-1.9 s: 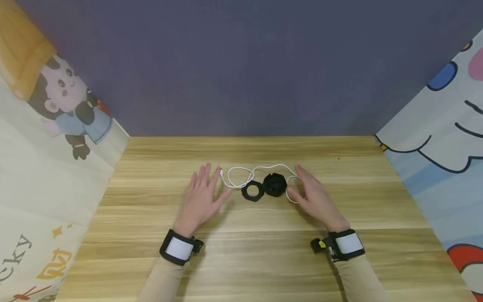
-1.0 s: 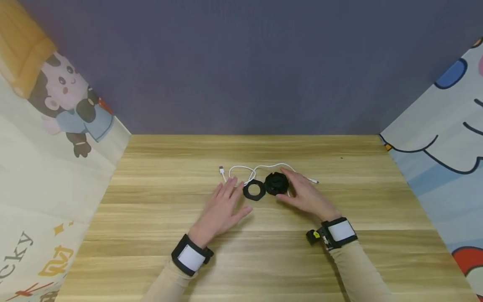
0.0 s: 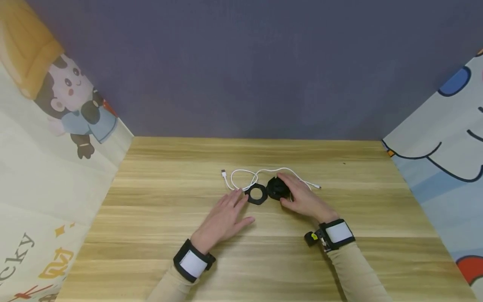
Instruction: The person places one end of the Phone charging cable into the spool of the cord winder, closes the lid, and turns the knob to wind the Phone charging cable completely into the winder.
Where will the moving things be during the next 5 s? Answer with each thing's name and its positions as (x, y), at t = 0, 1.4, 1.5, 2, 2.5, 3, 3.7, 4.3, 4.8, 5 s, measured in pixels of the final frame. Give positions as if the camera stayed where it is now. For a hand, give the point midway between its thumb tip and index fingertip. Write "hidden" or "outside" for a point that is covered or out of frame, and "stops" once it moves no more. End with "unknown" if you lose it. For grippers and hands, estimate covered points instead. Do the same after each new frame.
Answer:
black cord winder with hinged lid: (273, 190) (268, 199) (269, 200) (263, 205) stops
left hand: (252, 208) (261, 214) stops
right hand: (282, 187) (275, 200) (275, 202) (269, 212) (265, 214) stops

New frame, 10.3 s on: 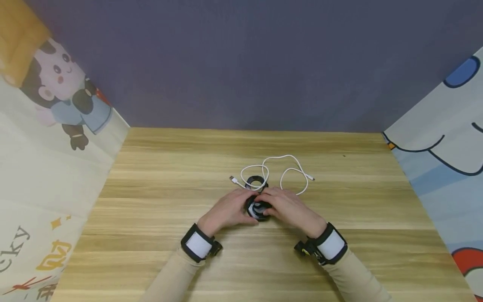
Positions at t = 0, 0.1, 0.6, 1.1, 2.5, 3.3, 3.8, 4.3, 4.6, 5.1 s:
white phone charging cable: (268, 159) (268, 159) (268, 159) (268, 159) (268, 159) (267, 159) (268, 161) (265, 158) (263, 164) (263, 171)
left hand: (260, 209) (260, 209) (261, 209) (260, 209) (253, 185) (255, 187) (254, 190) (254, 178) (259, 172) (260, 170)
right hand: (262, 208) (262, 208) (261, 209) (261, 207) (267, 181) (266, 186) (266, 185) (266, 171) stops

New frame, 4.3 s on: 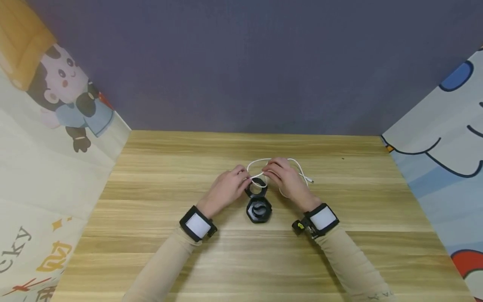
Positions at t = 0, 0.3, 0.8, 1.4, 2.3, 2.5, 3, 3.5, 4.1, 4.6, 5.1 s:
white phone charging cable: (264, 160) (262, 165) (262, 172) (265, 166) (278, 158) (278, 156) (281, 152) (282, 151) (282, 148) (278, 147) (274, 149)
left hand: (253, 180) (258, 174) (260, 171) (247, 165) (222, 158) (215, 156) (200, 153) (185, 151) (169, 146) (155, 145) (147, 148)
right hand: (266, 173) (265, 171) (263, 170) (274, 162) (294, 158) (301, 156) (317, 152) (339, 152) (358, 151) (370, 149) (379, 152)

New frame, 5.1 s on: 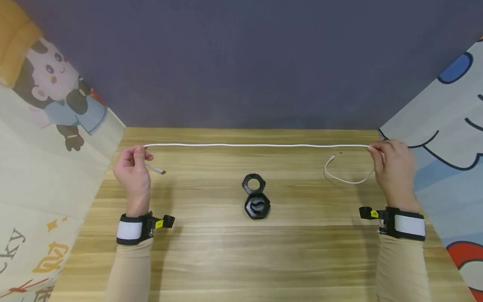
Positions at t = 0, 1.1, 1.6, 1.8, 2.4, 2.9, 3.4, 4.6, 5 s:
white phone charging cable: (272, 146) (275, 153) (275, 167) (276, 168) (276, 172) (276, 171) (276, 171) (266, 173) (258, 172)
left hand: (142, 146) (154, 148) (176, 151) (183, 152) (196, 156) (198, 157) (200, 158) (227, 170) (236, 174)
right hand: (378, 147) (372, 161) (349, 176) (346, 178) (341, 183) (340, 184) (339, 185) (277, 164) (256, 167)

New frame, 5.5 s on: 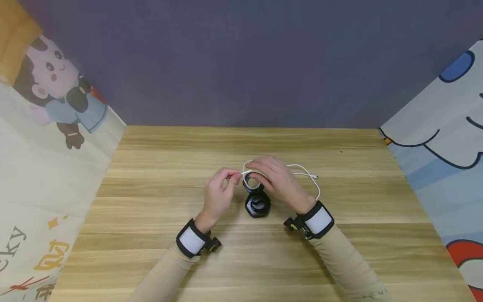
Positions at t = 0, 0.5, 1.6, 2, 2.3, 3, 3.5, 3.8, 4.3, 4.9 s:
white phone charging cable: (255, 172) (259, 173) (289, 170) (293, 171) (295, 172) (296, 173) stops
left hand: (242, 175) (246, 176) (251, 192) (256, 194) (258, 199) stops
right hand: (250, 171) (260, 173) (275, 189) (269, 194) (268, 198) (268, 200) stops

